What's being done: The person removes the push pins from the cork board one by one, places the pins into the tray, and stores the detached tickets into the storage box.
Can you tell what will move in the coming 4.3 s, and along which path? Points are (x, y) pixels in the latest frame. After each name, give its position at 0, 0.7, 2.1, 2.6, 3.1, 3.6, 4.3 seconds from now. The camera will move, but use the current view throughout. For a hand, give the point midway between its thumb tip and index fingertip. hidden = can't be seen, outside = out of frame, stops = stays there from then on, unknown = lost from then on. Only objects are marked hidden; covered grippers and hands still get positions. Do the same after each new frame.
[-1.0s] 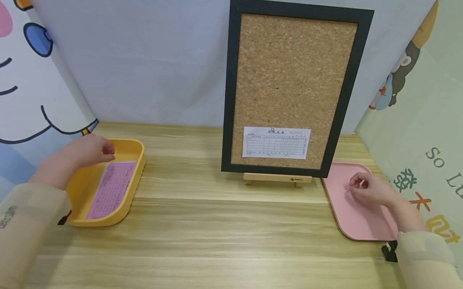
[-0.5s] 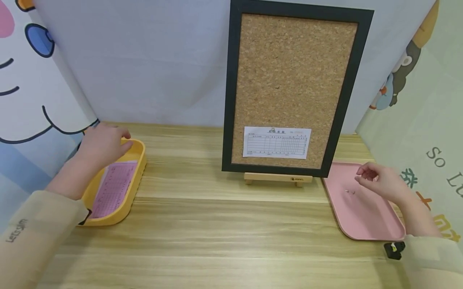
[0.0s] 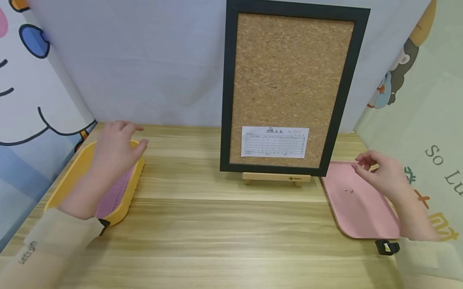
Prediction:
left hand: (147, 137) (174, 141) (227, 150) (235, 150) (240, 150) stops
right hand: (346, 164) (337, 149) (282, 143) (270, 136) (267, 132) stops

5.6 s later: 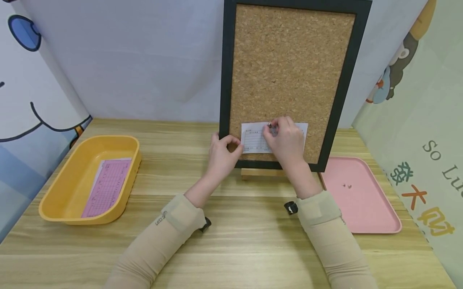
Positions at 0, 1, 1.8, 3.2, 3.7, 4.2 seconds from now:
white paper ticket: (271, 138) (271, 138) (261, 139) (233, 129) (208, 129) (183, 130)
small push pin: (270, 125) (272, 127) (290, 130) (346, 125) (358, 127) (368, 134)
left hand: (239, 146) (239, 146) (228, 142) (197, 123) (174, 114) (150, 108)
right hand: (265, 128) (268, 129) (283, 130) (340, 126) (353, 130) (360, 137)

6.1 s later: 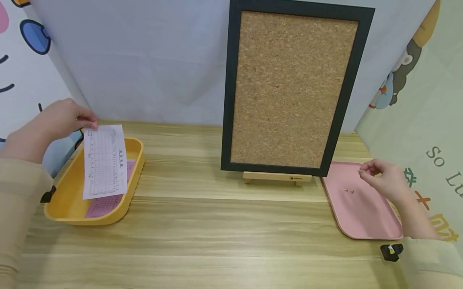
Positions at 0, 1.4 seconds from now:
white paper ticket: (105, 161) (112, 186)
small push pin: (360, 170) (348, 189)
left hand: (104, 128) (116, 158)
right hand: (351, 170) (340, 184)

